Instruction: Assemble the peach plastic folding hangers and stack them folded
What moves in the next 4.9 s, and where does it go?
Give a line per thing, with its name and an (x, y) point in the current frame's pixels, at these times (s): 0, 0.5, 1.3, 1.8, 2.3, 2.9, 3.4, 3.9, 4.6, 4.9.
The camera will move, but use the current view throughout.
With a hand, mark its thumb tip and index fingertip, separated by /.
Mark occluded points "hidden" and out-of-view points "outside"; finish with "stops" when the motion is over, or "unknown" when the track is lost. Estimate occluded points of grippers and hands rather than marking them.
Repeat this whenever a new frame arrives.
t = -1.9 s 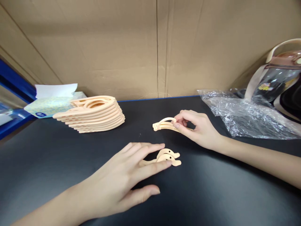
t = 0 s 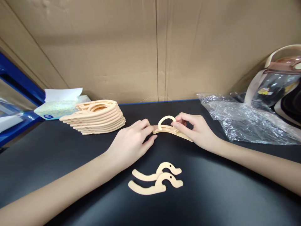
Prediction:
peach plastic hanger hook: (173, 119) (175, 115) (180, 108) (179, 111) (177, 113) (173, 119) (171, 122) stops
long peach hanger arm: (173, 132) (174, 136) (177, 140) (157, 154) (141, 153) (151, 151) (139, 148) (142, 149) (145, 150) (146, 151)
left hand: (154, 135)/(156, 131) (157, 137)/(156, 136) (156, 132)/(155, 133) (153, 123)/(158, 123) (158, 127)/(165, 130) (165, 152)/(162, 148) (147, 146)/(153, 149) (150, 141)/(159, 144) (163, 151)/(161, 149) (162, 154)/(155, 152)
right hand: (173, 123)/(176, 129) (173, 119)/(178, 126) (177, 114)/(179, 121) (176, 116)/(180, 123) (174, 118)/(178, 125) (170, 125)/(174, 130) (168, 130)/(173, 134) (168, 129)/(170, 131) (169, 127)/(169, 129) (169, 128)/(169, 129)

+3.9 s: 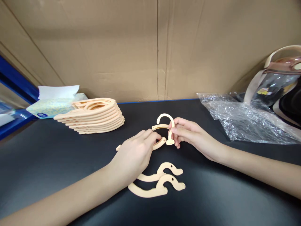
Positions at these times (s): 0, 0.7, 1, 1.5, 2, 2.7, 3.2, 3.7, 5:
long peach hanger arm: (142, 149) (145, 151) (146, 152) (146, 147) (148, 146) (148, 144) stops
left hand: (151, 141)/(159, 144) (164, 151)/(162, 149) (163, 155)/(155, 152) (160, 143)/(155, 145) (162, 147)/(160, 148) (141, 137)/(146, 124) (82, 121)/(61, 91) (89, 123)/(75, 94) (122, 144)/(128, 123)

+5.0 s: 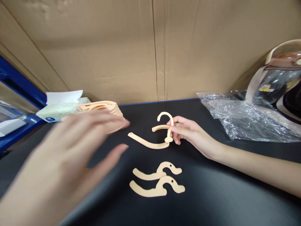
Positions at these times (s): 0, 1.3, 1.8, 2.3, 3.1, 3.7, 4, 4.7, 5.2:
peach plastic hanger hook: (172, 121) (173, 120) (173, 120) (174, 120) (169, 123) (168, 128) (169, 128) (170, 128) (171, 128)
long peach hanger arm: (148, 144) (127, 136) (127, 137) (141, 147) stops
left hand: (121, 145)/(126, 125) (138, 138)/(143, 133) (139, 137)/(143, 133) (149, 150)/(157, 144) (152, 153)/(162, 145) (149, 157)/(162, 150) (149, 157)/(161, 150) stops
right hand: (169, 126)/(169, 127) (169, 128)/(171, 131) (170, 128)/(170, 129) (170, 126)/(170, 129) (168, 130)/(165, 129) (166, 135)/(166, 135) (167, 134)/(167, 135) (167, 135)/(171, 136) (167, 135)/(171, 135)

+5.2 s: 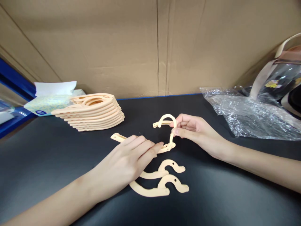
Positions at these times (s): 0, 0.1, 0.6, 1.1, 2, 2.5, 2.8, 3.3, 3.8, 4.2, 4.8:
peach plastic hanger hook: (175, 124) (175, 124) (175, 123) (175, 123) (176, 123) (179, 118) (173, 121) (154, 117) (149, 119) (148, 122) (154, 124)
long peach hanger arm: (141, 146) (141, 146) (141, 146) (141, 146) (140, 146) (136, 147) (136, 160) (125, 168) stops
long peach hanger arm: (169, 122) (169, 122) (169, 122) (169, 122) (169, 122) (169, 122) (170, 123) (174, 124) (172, 133) (174, 142) (175, 143)
left hand: (149, 155)/(162, 145) (149, 155)/(162, 145) (149, 154)/(163, 143) (149, 153)/(162, 143) (149, 152)/(162, 143) (152, 147)/(159, 139) (153, 157)/(163, 148) (153, 153)/(155, 139) (151, 143)/(153, 136) (151, 135)/(150, 146) (154, 139)/(160, 139)
right hand: (170, 131)/(174, 131) (170, 131)/(175, 131) (170, 130)/(175, 131) (170, 130)/(175, 131) (169, 131)/(176, 133) (170, 126)/(176, 128) (170, 134)/(168, 126) (175, 129)/(167, 125) (175, 133)/(163, 128) (171, 140)/(164, 136) (167, 146)/(169, 146)

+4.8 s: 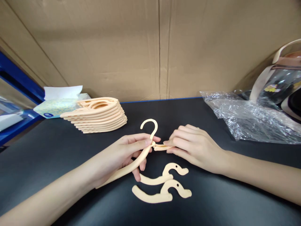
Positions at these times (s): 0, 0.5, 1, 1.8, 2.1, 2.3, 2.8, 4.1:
peach plastic hanger hook: (156, 127) (158, 129) (158, 128) (159, 127) (161, 131) (160, 130) (160, 127) (162, 126)
long peach hanger arm: (127, 169) (128, 171) (128, 172) (129, 171) (128, 173) (128, 172) (130, 168) (133, 162)
left hand: (156, 141)/(162, 141) (158, 141)/(166, 144) (160, 146)/(163, 150) (158, 145)/(163, 148) (159, 149)/(164, 147) (158, 148)/(162, 150) (158, 149)/(159, 153) (157, 146)/(160, 155)
right hand: (169, 148)/(171, 148) (170, 148)/(168, 147) (171, 152)/(167, 147) (169, 152)/(165, 147) (171, 151)/(166, 149) (170, 152)/(165, 148) (169, 155)/(165, 149) (169, 155)/(165, 151)

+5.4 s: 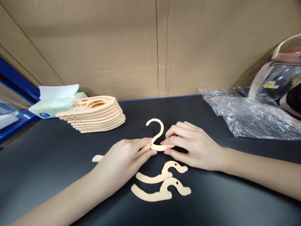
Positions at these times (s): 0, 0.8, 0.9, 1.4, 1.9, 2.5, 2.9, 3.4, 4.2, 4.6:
peach plastic hanger hook: (162, 128) (162, 129) (162, 129) (162, 127) (158, 127) (161, 120) (162, 130) (164, 130) (170, 133) hidden
long peach hanger arm: (122, 158) (123, 157) (124, 157) (125, 158) (133, 159) (152, 154) (161, 144) (164, 144) (169, 147) (169, 147)
long peach hanger arm: (174, 141) (172, 133) (171, 132) (166, 130) (164, 131) (167, 120) (163, 126) (164, 127) (169, 129) (168, 130)
left hand: (156, 150)/(155, 154) (156, 149)/(155, 153) (155, 149)/(155, 153) (155, 150)/(156, 153) (157, 156)/(159, 152) (157, 156)/(162, 140) (150, 144)/(153, 139) (152, 146)/(157, 145) (155, 157)/(169, 150) (164, 179)/(171, 173)
right hand: (166, 148)/(164, 148) (168, 146)/(162, 145) (168, 146)/(162, 145) (167, 148)/(159, 143) (166, 149)/(161, 144) (170, 131)/(173, 134) (180, 133)/(177, 134) (182, 129)/(175, 130) (175, 130)/(171, 129) (171, 134)/(171, 139)

